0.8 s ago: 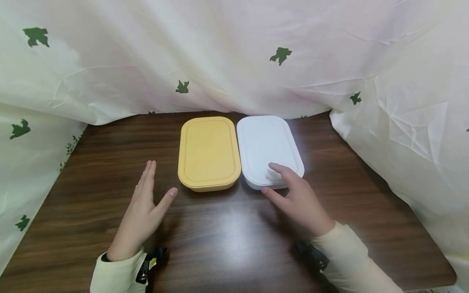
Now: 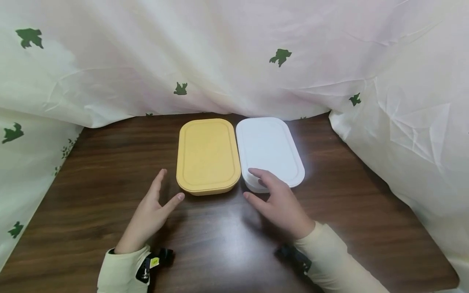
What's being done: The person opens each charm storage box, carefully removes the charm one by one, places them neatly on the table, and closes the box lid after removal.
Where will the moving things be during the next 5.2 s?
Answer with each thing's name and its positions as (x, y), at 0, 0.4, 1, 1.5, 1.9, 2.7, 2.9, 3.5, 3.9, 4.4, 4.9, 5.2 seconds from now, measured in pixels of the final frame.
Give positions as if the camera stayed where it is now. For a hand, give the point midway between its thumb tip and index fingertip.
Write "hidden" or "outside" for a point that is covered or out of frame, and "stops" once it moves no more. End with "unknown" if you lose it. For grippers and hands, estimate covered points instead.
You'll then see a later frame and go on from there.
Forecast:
left hand: (174, 181) (180, 183) stops
right hand: (250, 184) (238, 185) (227, 189) (227, 185) (226, 185) (225, 188) (227, 189) (235, 180) (239, 176) (231, 178) (230, 177) (226, 175)

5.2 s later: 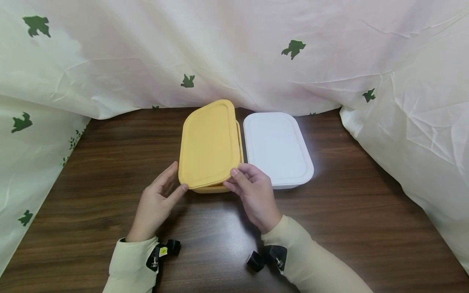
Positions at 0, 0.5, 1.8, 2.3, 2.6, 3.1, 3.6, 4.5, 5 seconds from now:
yellow box lid: (210, 144) (199, 147) (175, 151) (173, 156) (168, 159) (160, 156) (159, 158) (163, 160) (166, 161)
left hand: (184, 175) (180, 165) (181, 165) (163, 167) (145, 166) (131, 164) (128, 163) (133, 175) (133, 175)
right hand: (234, 172) (216, 176) (180, 200) (179, 205) (190, 204) (219, 185) (224, 184) stops

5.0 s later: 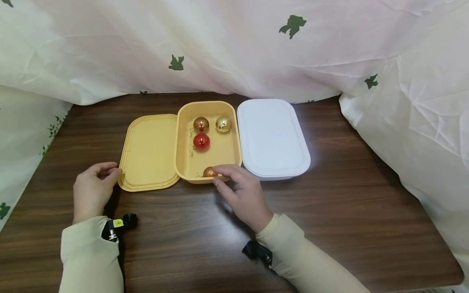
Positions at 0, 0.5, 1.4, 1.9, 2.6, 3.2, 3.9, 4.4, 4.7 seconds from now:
left hand: (118, 167) (139, 159) (200, 167) (215, 174) (219, 177) stops
right hand: (215, 177) (215, 177) (215, 176) (217, 176) (252, 165) (274, 173) (285, 176) (286, 175) (288, 174)

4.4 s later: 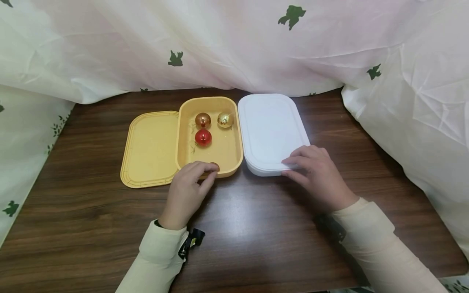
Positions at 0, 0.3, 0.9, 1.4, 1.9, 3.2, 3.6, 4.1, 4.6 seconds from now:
white box lid: (273, 132) (274, 130) (279, 123) (289, 116) (301, 112) (324, 115) (333, 112) (355, 116) (364, 122)
left hand: (220, 173) (220, 173) (221, 173) (220, 172) (226, 172) (323, 167) (332, 165) (336, 167) (333, 164)
right hand: (288, 170) (290, 168) (297, 163) (305, 158) (316, 151) (337, 145) (343, 144) (361, 149) (377, 155)

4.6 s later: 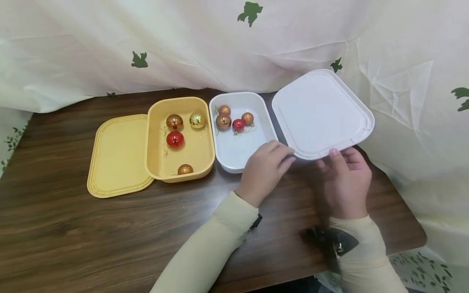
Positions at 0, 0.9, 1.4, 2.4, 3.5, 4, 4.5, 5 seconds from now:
white box lid: (322, 114) (312, 124) (298, 129) (291, 130) stops
left hand: (299, 156) (238, 165) (237, 169) (238, 169) (237, 169) (230, 163) (210, 170) (203, 174)
right hand: (338, 144) (330, 148) (312, 156) (309, 165) (309, 156) (269, 149) (234, 148) (205, 160)

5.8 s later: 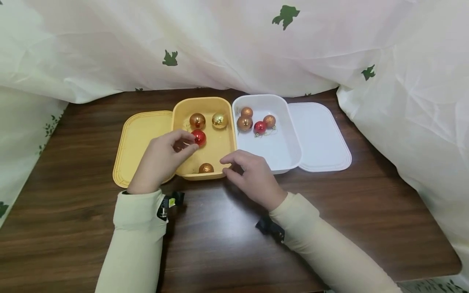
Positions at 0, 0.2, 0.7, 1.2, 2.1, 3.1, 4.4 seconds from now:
large red ball ornament: (198, 138) (198, 138) (198, 138) (198, 138) (198, 140) (202, 151) (202, 151)
left hand: (200, 144) (196, 136) (201, 128) (204, 132) (204, 139) (185, 131) (174, 156)

